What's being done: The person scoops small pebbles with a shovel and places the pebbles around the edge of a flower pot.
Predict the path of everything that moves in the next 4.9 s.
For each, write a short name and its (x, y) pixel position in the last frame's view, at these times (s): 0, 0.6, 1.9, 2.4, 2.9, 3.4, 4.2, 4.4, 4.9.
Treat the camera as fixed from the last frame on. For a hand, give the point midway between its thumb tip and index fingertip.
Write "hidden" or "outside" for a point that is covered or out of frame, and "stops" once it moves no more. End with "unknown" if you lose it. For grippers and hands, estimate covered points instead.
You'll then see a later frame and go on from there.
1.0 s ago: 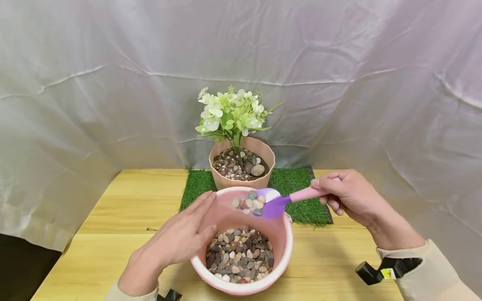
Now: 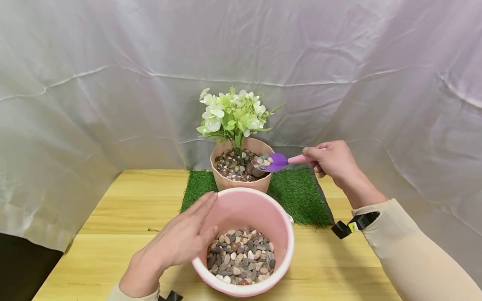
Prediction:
purple shovel with pink handle: (283, 161) (286, 155) (285, 142) (287, 142) (289, 149) (279, 175) (261, 218) (256, 219) (247, 231)
right hand: (304, 158) (305, 151) (299, 139) (303, 136) (307, 143) (301, 168) (273, 216) (267, 217) (258, 227)

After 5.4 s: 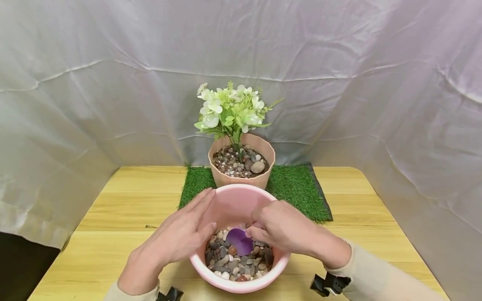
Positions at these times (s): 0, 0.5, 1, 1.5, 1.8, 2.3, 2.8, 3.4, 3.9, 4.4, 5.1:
purple shovel with pink handle: (244, 239) (243, 240) (237, 245) (236, 247) (237, 249) (237, 248) (241, 247) (246, 242) (253, 238) (263, 226) (287, 170)
right hand: (254, 233) (253, 233) (244, 234) (245, 242) (246, 238) (250, 236) (256, 230) (268, 224) (278, 219) (292, 208) (316, 159)

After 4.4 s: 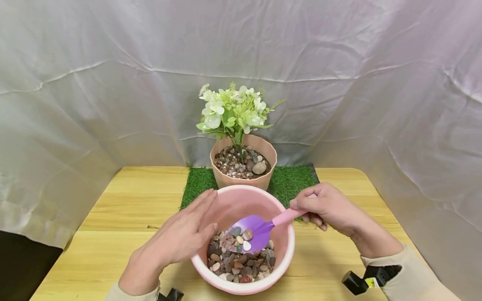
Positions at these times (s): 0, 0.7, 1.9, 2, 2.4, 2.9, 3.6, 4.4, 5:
purple shovel with pink handle: (264, 227) (289, 171) (293, 144) (294, 143) (298, 143) (300, 143) (298, 142) (286, 150) (268, 217)
right hand: (294, 209) (318, 160) (316, 141) (316, 140) (320, 140) (319, 137) (315, 136) (308, 143) (279, 210)

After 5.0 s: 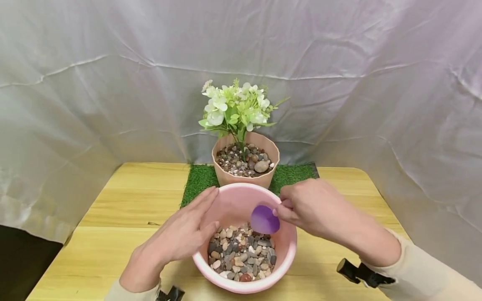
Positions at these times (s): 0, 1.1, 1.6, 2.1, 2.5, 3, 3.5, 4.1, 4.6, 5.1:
purple shovel with pink handle: (271, 217) (267, 229) (262, 239) (259, 244) (255, 245) (254, 247) stops
right hand: (282, 210) (272, 216) (265, 225) (262, 230) (259, 230) (260, 230) (259, 230) (260, 228) (262, 229) (268, 227)

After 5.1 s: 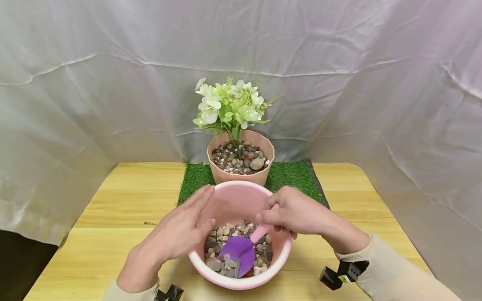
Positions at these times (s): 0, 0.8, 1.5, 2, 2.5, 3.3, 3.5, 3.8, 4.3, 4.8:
purple shovel with pink handle: (246, 246) (252, 243) (253, 240) (258, 238) (260, 235) (280, 193) (286, 174) (288, 152) (282, 147) (283, 147)
right hand: (263, 225) (273, 220) (276, 216) (283, 216) (284, 213) (310, 176) (315, 159) (315, 140) (304, 139) (306, 140)

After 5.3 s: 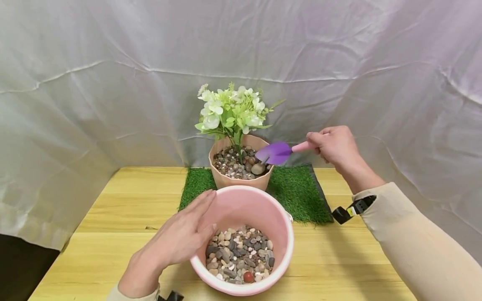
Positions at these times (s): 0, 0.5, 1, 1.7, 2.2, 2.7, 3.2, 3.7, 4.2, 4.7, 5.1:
purple shovel with pink handle: (287, 150) (283, 148) (282, 151) (263, 210) (257, 214) (249, 220) (244, 232) (247, 240) (240, 249) stops
right hand: (309, 142) (301, 141) (307, 143) (281, 192) (266, 207) (257, 213) (251, 223) (254, 228) (255, 232) (256, 231) (260, 228)

